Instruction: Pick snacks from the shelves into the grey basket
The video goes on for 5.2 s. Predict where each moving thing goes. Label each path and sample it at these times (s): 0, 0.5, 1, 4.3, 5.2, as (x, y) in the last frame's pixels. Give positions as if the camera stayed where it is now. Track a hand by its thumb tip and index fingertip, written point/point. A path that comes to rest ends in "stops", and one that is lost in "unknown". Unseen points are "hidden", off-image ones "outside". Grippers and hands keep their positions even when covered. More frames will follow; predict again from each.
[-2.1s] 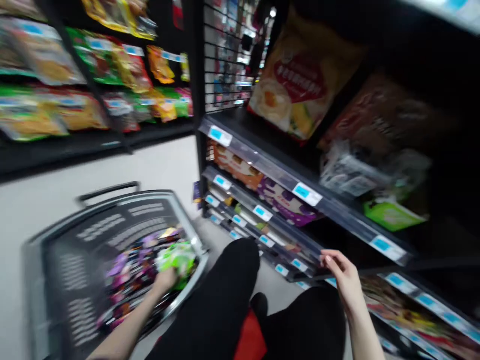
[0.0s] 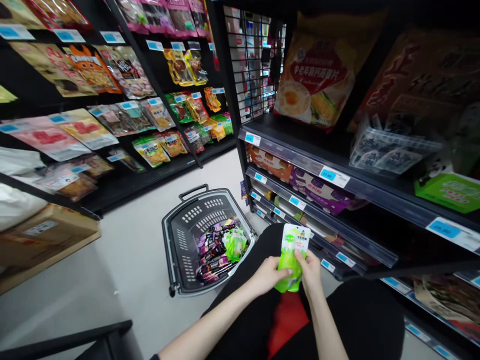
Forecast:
green snack packet: (293, 257) (305, 266) (301, 276) (243, 227) (243, 227)
green snack packet: hidden hidden hidden outside (302, 253)
left hand: (291, 274)/(289, 277) (292, 262)/(301, 267) (302, 286)/(306, 274) (289, 253)/(292, 242) (298, 253)/(296, 264)
right hand: (294, 251)/(292, 249) (303, 253)/(300, 250) (294, 262)/(294, 249) outside (300, 249)/(299, 249)

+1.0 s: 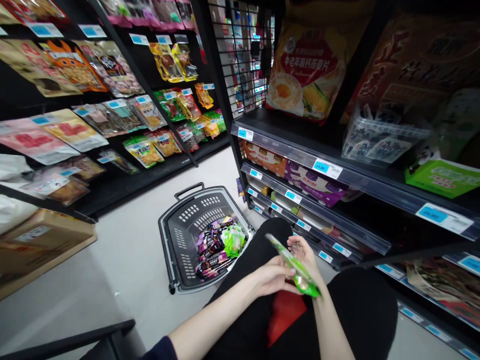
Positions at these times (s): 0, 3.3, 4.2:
green snack packet: (293, 265) (235, 221) (235, 221)
green snack packet: hidden outside (298, 245)
left hand: (297, 276)/(301, 264) (285, 245)/(288, 235) (293, 245)/(292, 256)
right hand: (289, 253)/(289, 241) outside (295, 241)/(295, 241)

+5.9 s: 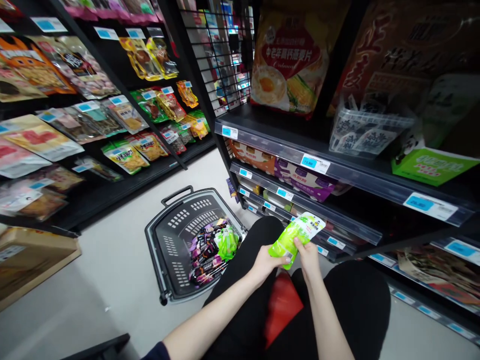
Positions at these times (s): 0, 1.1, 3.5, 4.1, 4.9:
green snack packet: (295, 239) (243, 218) (225, 240) stops
green snack packet: hidden hidden (415, 168) (289, 243) (294, 245)
left hand: (291, 261)/(287, 253) (240, 228)/(242, 223) unknown
right hand: (294, 238)/(291, 242) (298, 239)/(293, 238) (427, 168)/(417, 162) (292, 242)/(290, 243) (295, 246)/(296, 242)

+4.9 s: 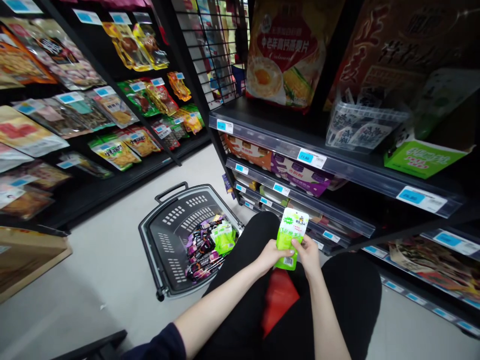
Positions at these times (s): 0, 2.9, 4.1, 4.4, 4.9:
green snack packet: (290, 239) hidden (228, 235) stops
green snack packet: hidden hidden (311, 213) (293, 225) (300, 219)
right hand: (291, 240)/(292, 236) (406, 121)/(414, 119) (322, 211)/(318, 217) (302, 222)/(300, 228) (299, 224)/(295, 227)

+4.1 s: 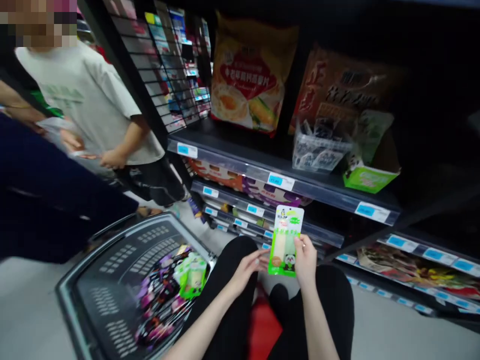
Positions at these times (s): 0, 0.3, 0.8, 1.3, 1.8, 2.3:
green snack packet: (286, 241) (270, 254) (276, 246) (276, 249) (275, 264) (288, 260)
left hand: (263, 259)/(271, 256) (268, 262)/(267, 265) (272, 272)/(274, 259) (277, 278)/(273, 266) (277, 287)/(278, 279) (279, 283)/(270, 257)
right hand: (296, 238)/(293, 243) (279, 250)/(277, 256) (275, 253)/(272, 256) (279, 252)/(275, 257) (281, 253)/(279, 251) (291, 253)/(293, 250)

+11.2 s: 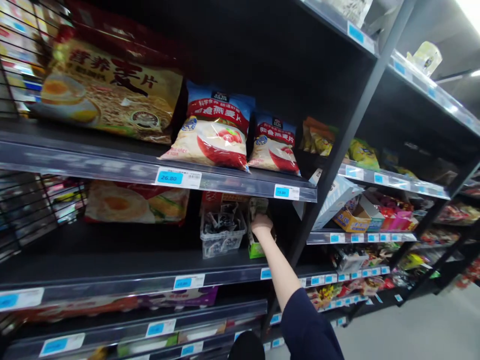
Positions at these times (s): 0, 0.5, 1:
green snack packet: hidden (277, 297) outside

